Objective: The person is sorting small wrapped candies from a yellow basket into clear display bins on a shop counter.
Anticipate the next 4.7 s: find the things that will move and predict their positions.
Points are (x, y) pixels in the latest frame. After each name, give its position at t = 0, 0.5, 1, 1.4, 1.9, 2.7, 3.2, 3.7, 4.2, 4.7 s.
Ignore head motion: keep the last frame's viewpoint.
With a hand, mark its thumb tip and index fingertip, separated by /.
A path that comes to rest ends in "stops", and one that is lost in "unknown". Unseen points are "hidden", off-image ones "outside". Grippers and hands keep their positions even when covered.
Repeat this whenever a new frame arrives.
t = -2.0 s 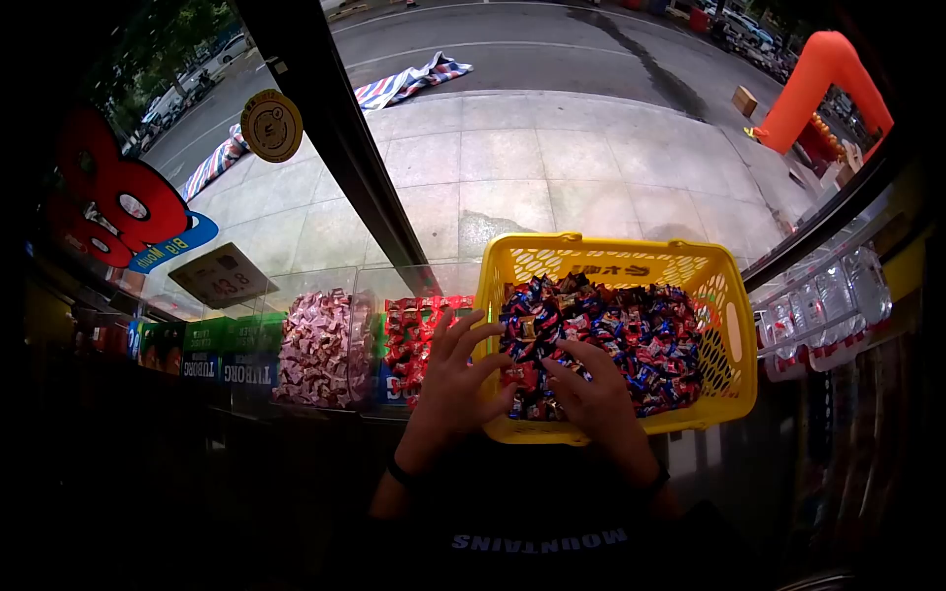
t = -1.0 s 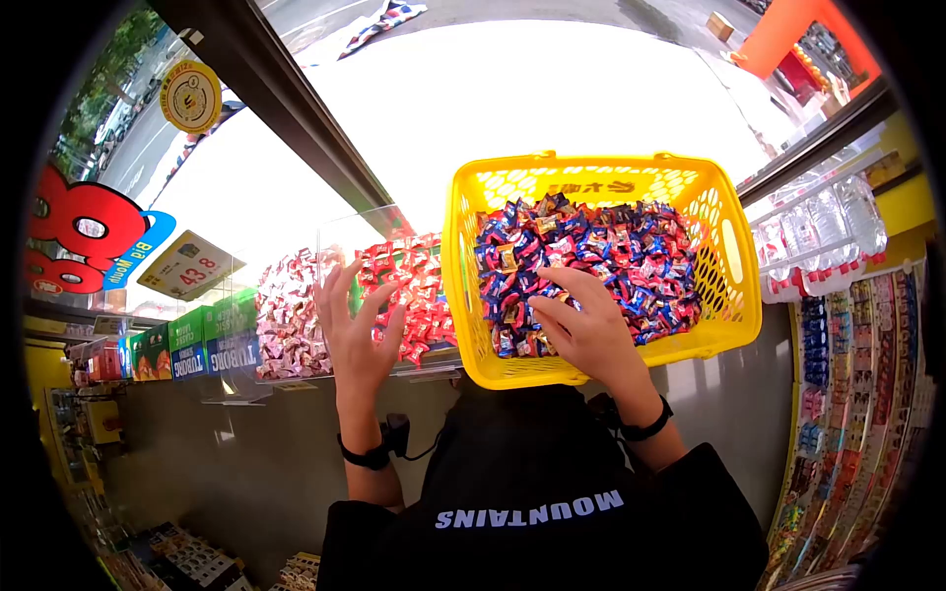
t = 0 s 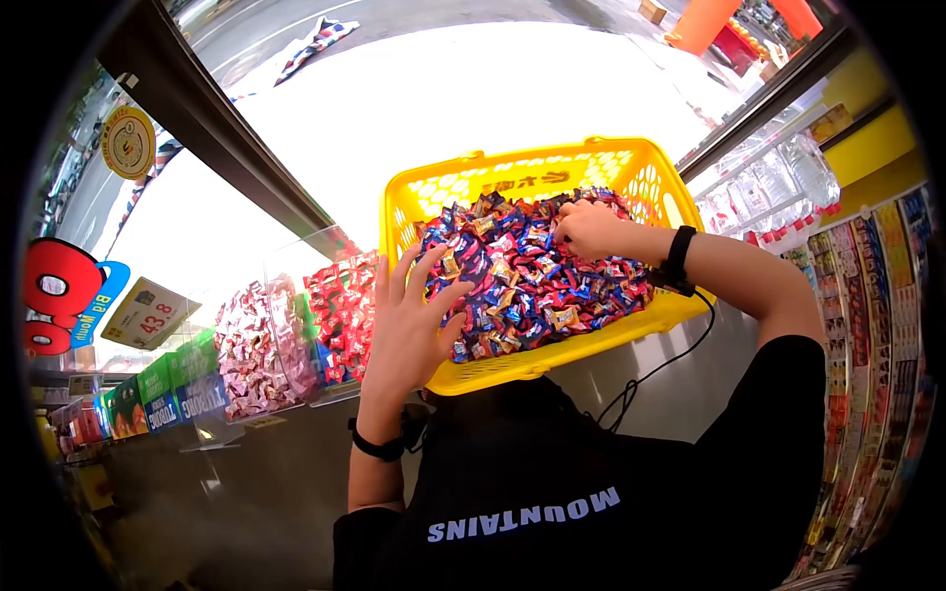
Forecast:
red wrapped candy: (560, 236) (563, 230) (482, 327) (488, 333) (488, 334) (336, 362) (322, 358) hidden hidden hidden
left hand: (461, 314)/(467, 289) (462, 314)/(467, 288) (480, 338)/(474, 317) (479, 339)/(478, 325) (483, 346)/(483, 325) (339, 359)/(329, 361) (323, 356)/(315, 352) (473, 331)/(456, 302) (478, 329)/(472, 303) (476, 327)/(471, 300)
right hand: (574, 247)/(561, 241) (565, 233)/(567, 229) (502, 334)/(500, 316) (498, 338)/(495, 315) (502, 341)/(506, 322) (501, 334)/(497, 317) (502, 328)/(496, 312) (537, 320)/(526, 291) (544, 246)/(527, 210) (539, 234)/(534, 217)

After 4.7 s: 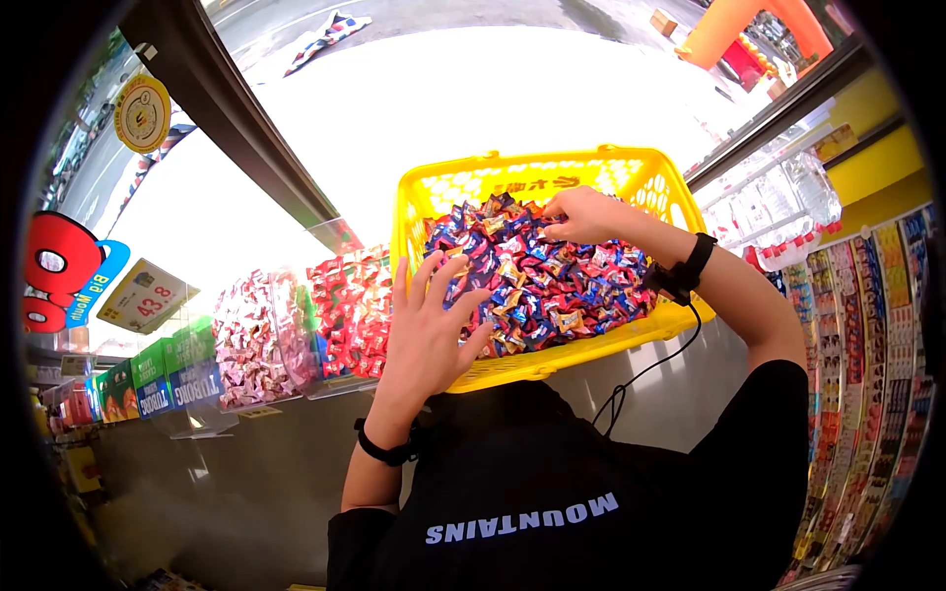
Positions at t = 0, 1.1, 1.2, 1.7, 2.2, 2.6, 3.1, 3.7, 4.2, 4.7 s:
red wrapped candy: hidden hidden hidden (545, 228) (496, 343) (499, 326) (499, 337) (508, 341) (351, 330) (346, 363)
left hand: (485, 326)/(482, 298) (486, 325)/(482, 297) (485, 326)/(482, 297) (485, 325)/(482, 297) (488, 335)/(487, 302) (487, 339)/(500, 310) (491, 344)/(492, 326) (503, 350)/(504, 328) (348, 339)/(343, 331) (347, 367)/(338, 366)
right hand: (549, 237)/(543, 220) (553, 252)/(541, 226) (549, 248)/(537, 219) (549, 239)/(538, 222) (540, 371)/(497, 341) (517, 363)/(499, 340) (513, 343)/(517, 319) (520, 340)/(516, 328) (509, 340)/(510, 326) (510, 336)/(507, 326)

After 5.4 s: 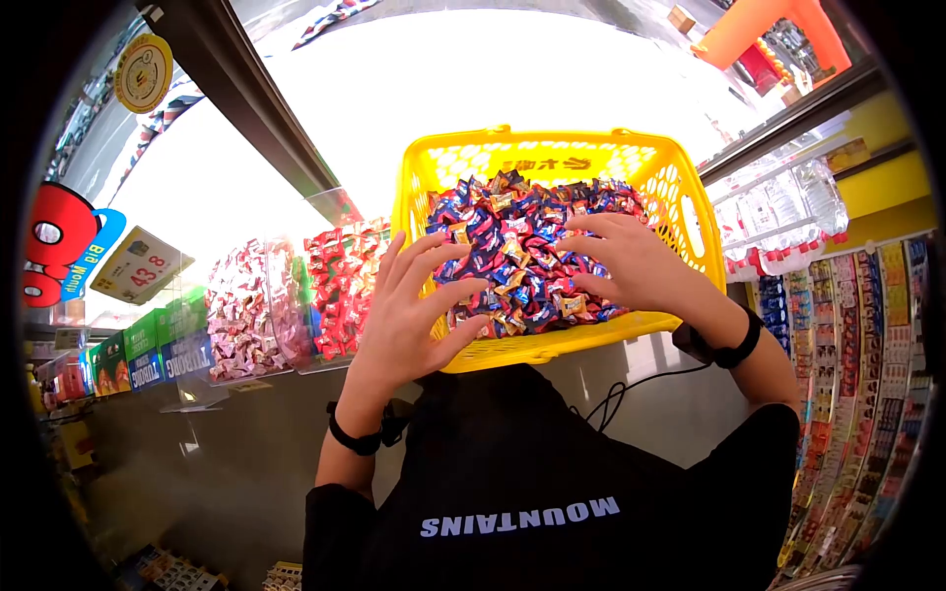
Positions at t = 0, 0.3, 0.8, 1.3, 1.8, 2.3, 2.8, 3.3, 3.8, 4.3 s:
red wrapped candy: hidden hidden hidden (561, 211) (495, 307) (500, 314) (503, 313) (503, 312) (500, 332) (345, 329)
left hand: (476, 315)/(477, 283) (498, 316)/(496, 286) (495, 316)/(495, 286) (493, 310)/(491, 283) (484, 315)/(492, 291) (490, 320)/(495, 301) (493, 321)/(495, 298) (499, 328)/(494, 298) (493, 355)/(489, 319) (352, 341)/(333, 326)
right hand: (579, 278)/(564, 246) (558, 222)/(558, 198) (539, 221)/(548, 204) (553, 230)/(547, 205) (518, 331)/(506, 313) (514, 324)/(515, 303) (518, 314)/(523, 302) (536, 320)/(533, 303) (528, 334)/(523, 321) (531, 305)/(524, 301)

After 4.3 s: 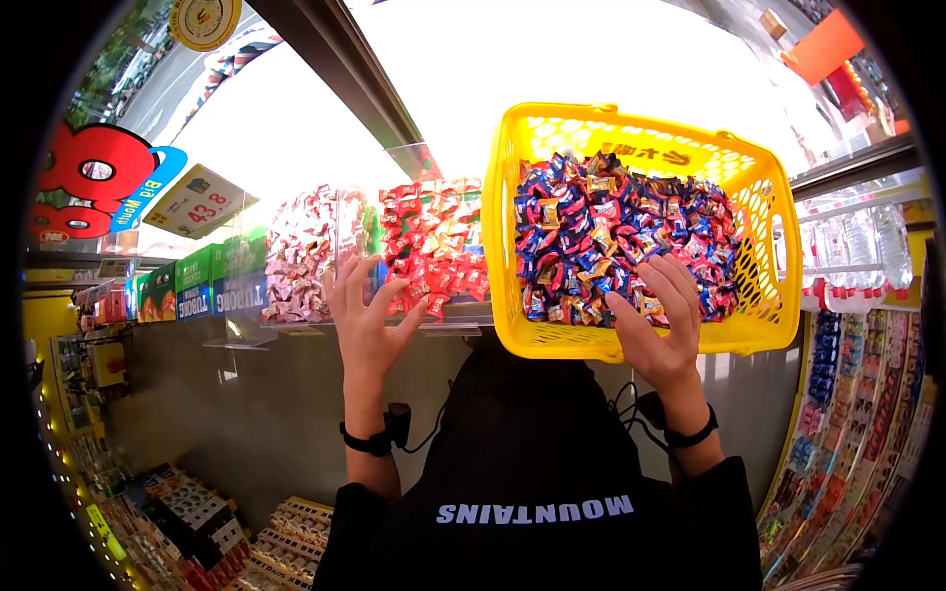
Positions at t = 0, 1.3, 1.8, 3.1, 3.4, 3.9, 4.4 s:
red wrapped candy: hidden hidden hidden (706, 225) (660, 309) (638, 316) (641, 315)
left hand: (420, 304)/(403, 287) (593, 306)/(586, 263) (597, 294)/(593, 261) (600, 304)/(600, 271) (618, 328)/(612, 294) (613, 321)/(624, 313) (626, 327)/(626, 312)
right hand: (618, 303)/(615, 299) (688, 333)/(687, 313) (764, 270)/(765, 239) (705, 240)/(709, 226) (664, 315)/(676, 300) (640, 328)/(658, 306) (638, 327)/(649, 307)

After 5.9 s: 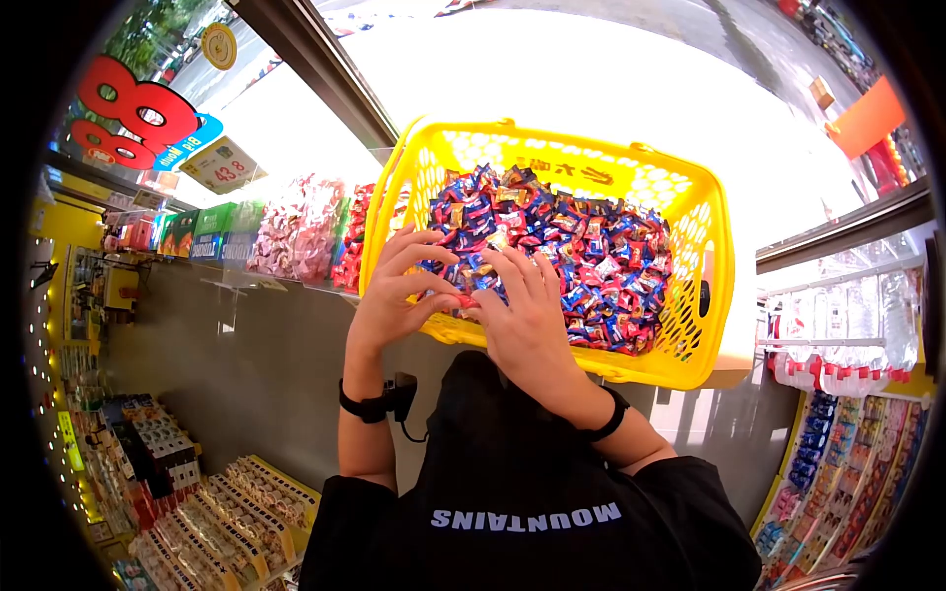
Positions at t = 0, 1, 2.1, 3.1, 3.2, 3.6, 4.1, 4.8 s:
red wrapped candy: (466, 301) (412, 288) (349, 270) hidden hidden hidden hidden hidden
left hand: (458, 306)/(452, 293) (392, 297)/(389, 271) (349, 264)/(345, 261) (367, 257)/(368, 205) (356, 237)/(350, 183) (417, 276)/(426, 194) (418, 266)/(424, 192) (414, 250)/(409, 176)
right hand: (478, 310)/(484, 302) (415, 301)/(422, 291) (413, 280)/(414, 264) (411, 276)/(417, 259) (409, 279)/(414, 261) (443, 286)/(437, 243) (463, 241)/(456, 194) (483, 279)/(472, 243)

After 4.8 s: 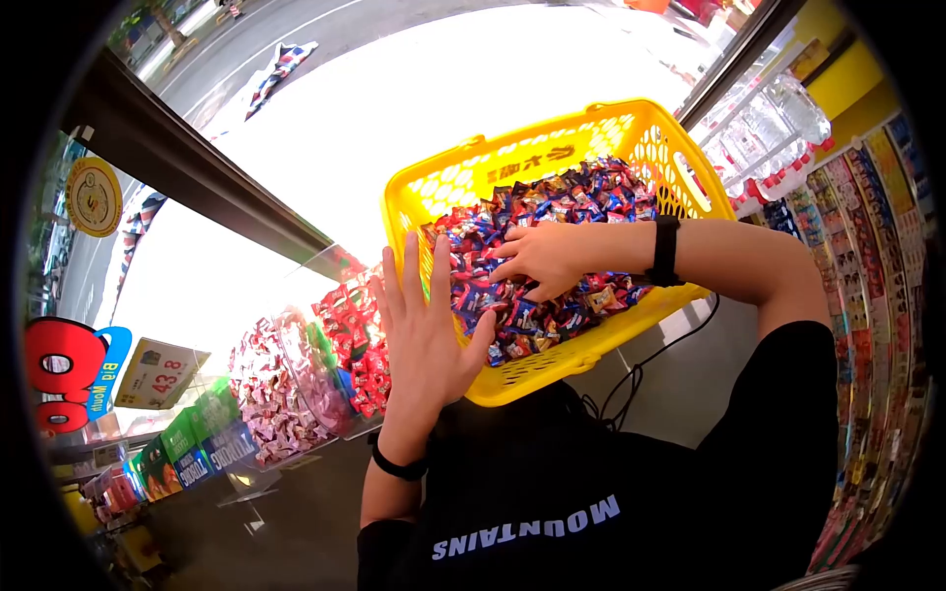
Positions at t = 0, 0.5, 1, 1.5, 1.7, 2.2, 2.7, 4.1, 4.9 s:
red wrapped candy: hidden hidden hidden hidden (499, 239) (530, 358) (535, 352) (382, 359) hidden
left hand: (485, 314)/(440, 238) (483, 315)/(441, 239) (482, 315)/(449, 247) (479, 315)/(451, 256) (474, 314)/(453, 259) (530, 360)/(536, 336) (531, 360)/(528, 336) (385, 372)/(369, 351) (383, 357)/(368, 335)
right hand: (533, 301)/(493, 279) (527, 286)/(514, 268) (502, 270)/(491, 257) (497, 256)/(492, 257) (499, 252)/(493, 246) (547, 369)/(535, 354) (554, 354)/(550, 336) (551, 298)/(552, 283) (517, 258)/(527, 246)

